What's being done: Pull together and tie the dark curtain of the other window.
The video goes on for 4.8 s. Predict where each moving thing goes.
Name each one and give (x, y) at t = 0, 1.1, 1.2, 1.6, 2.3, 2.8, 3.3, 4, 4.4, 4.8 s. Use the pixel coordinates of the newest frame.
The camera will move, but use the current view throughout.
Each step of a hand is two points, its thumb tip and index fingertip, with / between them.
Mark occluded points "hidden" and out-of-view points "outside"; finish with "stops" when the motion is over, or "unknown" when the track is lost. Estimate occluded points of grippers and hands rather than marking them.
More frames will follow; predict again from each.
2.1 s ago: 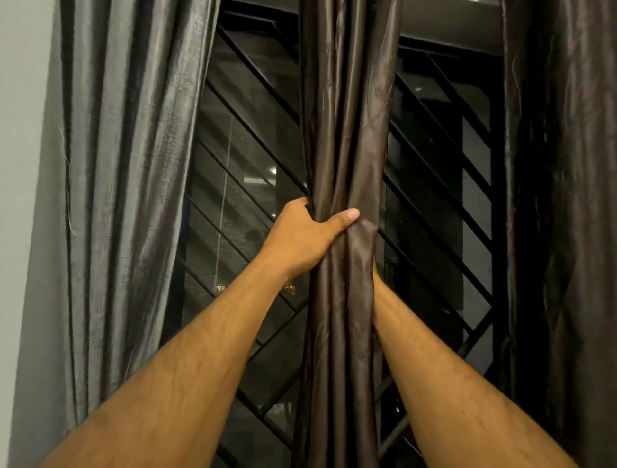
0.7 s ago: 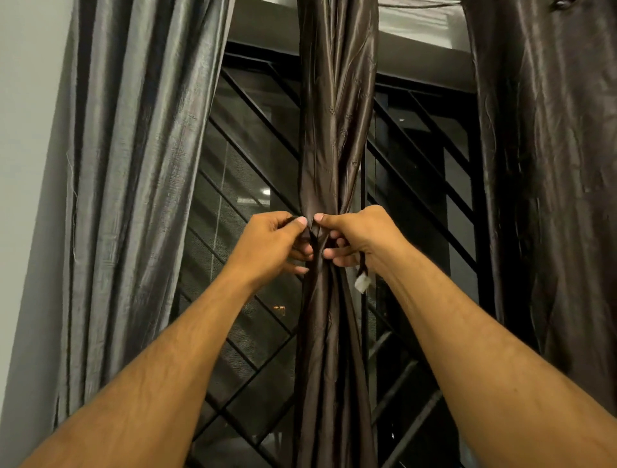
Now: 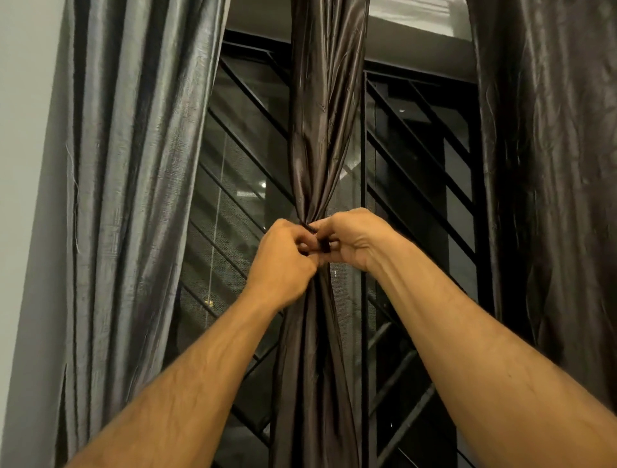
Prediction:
dark brown curtain: (316, 217) (358, 232) (354, 231) (340, 231) (338, 231) (329, 238) (328, 253) (532, 74) stops
dark brown curtain: (550, 193) (550, 193) (550, 193) (550, 193) (550, 193) (550, 193) (550, 193) (550, 193) outside outside
brown tie-back strap with white tag: (321, 243) (355, 248) (351, 248) (340, 252) (333, 246) (331, 246) (328, 239) (340, 241) stops
left hand: (319, 257)/(316, 246) (353, 241)/(345, 247) (347, 245)/(345, 250) (339, 253)/(341, 253) (336, 256)/(334, 249) (315, 259)/(317, 253) (299, 245)/(299, 244) (535, 282)/(513, 274) (534, 266)/(529, 248) (549, 254)/(521, 233)
right hand: (321, 244)/(307, 237) (353, 260)/(361, 268) (358, 255)/(356, 258) (345, 245)/(364, 232) (338, 238)/(353, 231) (354, 237)/(353, 242) (362, 228)/(360, 234) (565, 215)/(570, 224) (545, 222)/(555, 218) (504, 210)/(522, 216)

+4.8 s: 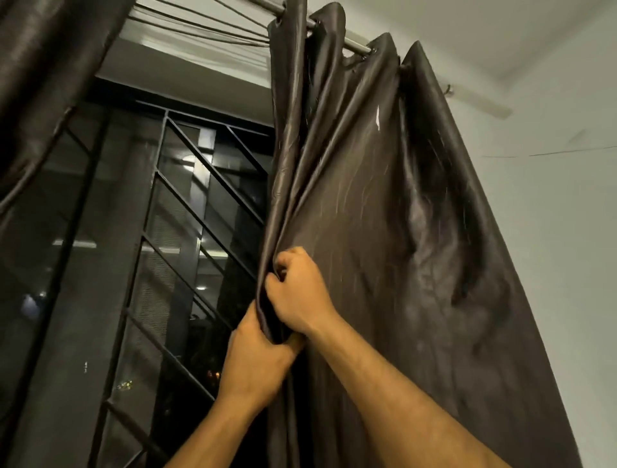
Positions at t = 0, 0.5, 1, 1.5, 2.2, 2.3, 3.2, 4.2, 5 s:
dark brown curtain: (386, 251) (328, 210) (329, 199) (305, 192) (299, 211) (287, 203) (145, 233) outside outside
left hand: (308, 335)/(290, 303) (200, 293)/(214, 287) (251, 307)/(248, 282) (233, 304)/(245, 285) (238, 315)/(225, 283) (249, 307)/(231, 264) (150, 311)/(170, 314) outside outside
right hand: (269, 271)/(276, 280) (257, 191)/(268, 217) (307, 239)/(308, 252) (240, 211)/(256, 243) (360, 231)/(364, 232) (334, 218)/(335, 218) (203, 213)/(182, 244) (210, 462)/(256, 380) outside

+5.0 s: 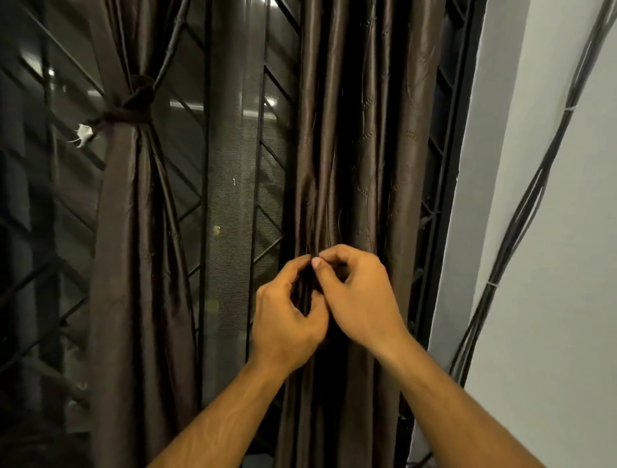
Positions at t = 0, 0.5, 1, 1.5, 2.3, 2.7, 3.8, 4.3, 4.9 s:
dark brown curtain: (355, 227) (352, 222) (348, 222) (358, 220) (378, 218) (367, 217) (351, 251) (352, 254) (345, 229)
brown tie-back strap: hidden hidden hidden hidden (289, 281) (289, 281) (299, 273) (315, 269) (315, 287)
left hand: (320, 286)/(318, 255) (286, 281)/(303, 274) (313, 282)/(306, 256) (305, 282)/(311, 265) (319, 292)/(338, 278) (331, 284)/(337, 264) (306, 276)/(296, 266) (315, 275)/(320, 274) (337, 263)/(341, 245)
right hand: (318, 255)/(309, 264) (339, 261)/(372, 242) (327, 257)/(312, 278) (339, 262)/(348, 273) (406, 264)/(440, 252) (410, 267)/(410, 270) (364, 260)/(360, 242) (362, 259)/(361, 250) (381, 257)/(381, 244)

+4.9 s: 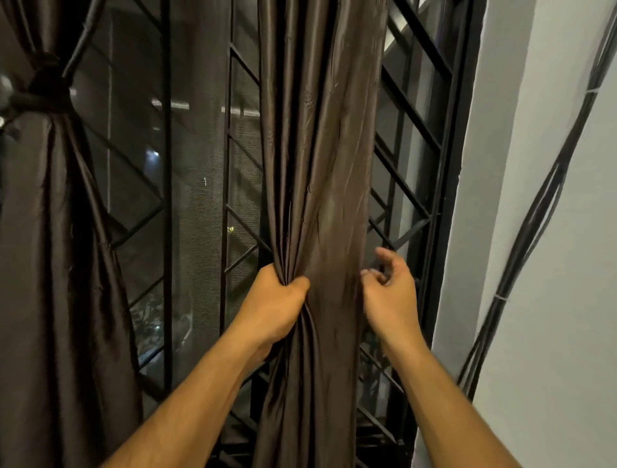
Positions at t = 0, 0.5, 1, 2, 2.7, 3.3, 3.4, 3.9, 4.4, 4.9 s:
dark brown curtain: (318, 236) (289, 250) (303, 258) (294, 272) (294, 274) (302, 281) (300, 280) (297, 281) (297, 286) (306, 288)
brown tie-back strap: (261, 314) (259, 334) (265, 335) (278, 336) (282, 306) (284, 325) (290, 319) (283, 314) (280, 328) (292, 320)
left hand: (308, 277)/(313, 256) (291, 289)/(305, 274) (309, 268)/(292, 263) (288, 293)/(285, 295) (267, 313)/(280, 305) (296, 299)/(297, 314) (292, 297)/(295, 313) (286, 314)/(285, 322) (281, 318)/(279, 318) (298, 323)/(289, 320)
right hand: (364, 269)/(365, 253) (305, 278)/(301, 249) (317, 263)/(336, 266) (281, 314)/(280, 329) (294, 308)/(278, 307) (281, 331)/(275, 343) (288, 323)/(282, 334) (298, 314)/(305, 303) (294, 312)/(303, 297) (300, 310)/(313, 302)

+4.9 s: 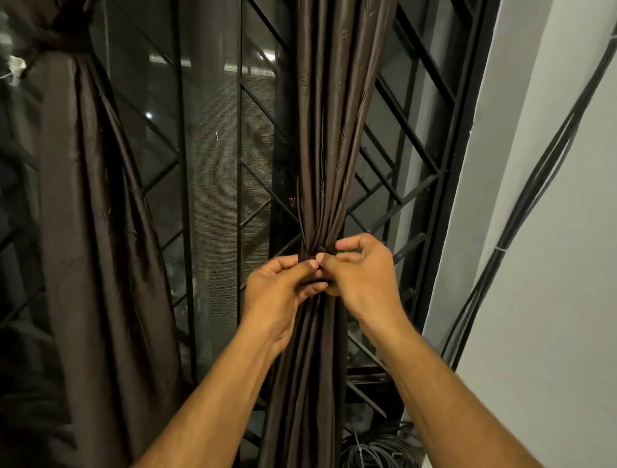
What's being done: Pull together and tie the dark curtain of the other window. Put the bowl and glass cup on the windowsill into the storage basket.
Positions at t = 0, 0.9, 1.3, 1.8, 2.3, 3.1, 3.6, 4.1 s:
dark brown curtain: (320, 239) (303, 257) (302, 283) (288, 375) (288, 375) hidden hidden hidden
brown tie-back strap: (316, 259) (307, 248) (300, 254) (296, 255) hidden hidden hidden hidden
left hand: (318, 266)/(311, 262) (271, 253)/(278, 251) (282, 261)/(285, 257) (163, 285)/(162, 281) outside outside outside outside
right hand: (320, 254)/(331, 247) (352, 240)/(354, 247) (318, 254)/(327, 255) (255, 274)/(268, 277) outside outside outside outside

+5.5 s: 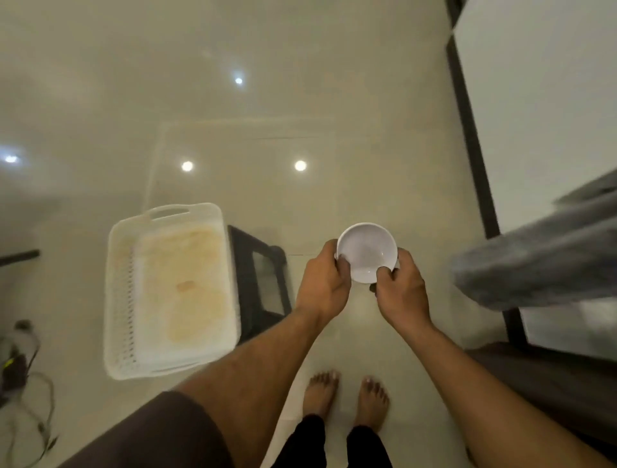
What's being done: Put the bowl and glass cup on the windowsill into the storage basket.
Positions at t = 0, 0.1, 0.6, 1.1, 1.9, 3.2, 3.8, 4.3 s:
small white bowl: (366, 252) (320, 245) (179, 305) (193, 317) hidden hidden (205, 317) (205, 317)
clear glass cup: hidden hidden hidden hidden hidden (613, 291) (450, 295) (161, 243)
left hand: (345, 251)/(345, 243) (297, 248)/(297, 236) (156, 315)/(162, 331) (182, 326)/(176, 335) (519, 308)/(503, 289) (593, 290)/(583, 283) (432, 298)/(427, 291) (149, 253)/(155, 251)
right hand: (384, 270)/(383, 252) (339, 260)/(338, 242) (202, 292)/(210, 289) (212, 305)/(213, 296) (539, 309)/(556, 301) (614, 302)/(596, 297) (449, 309)/(442, 302) (188, 241)/(192, 240)

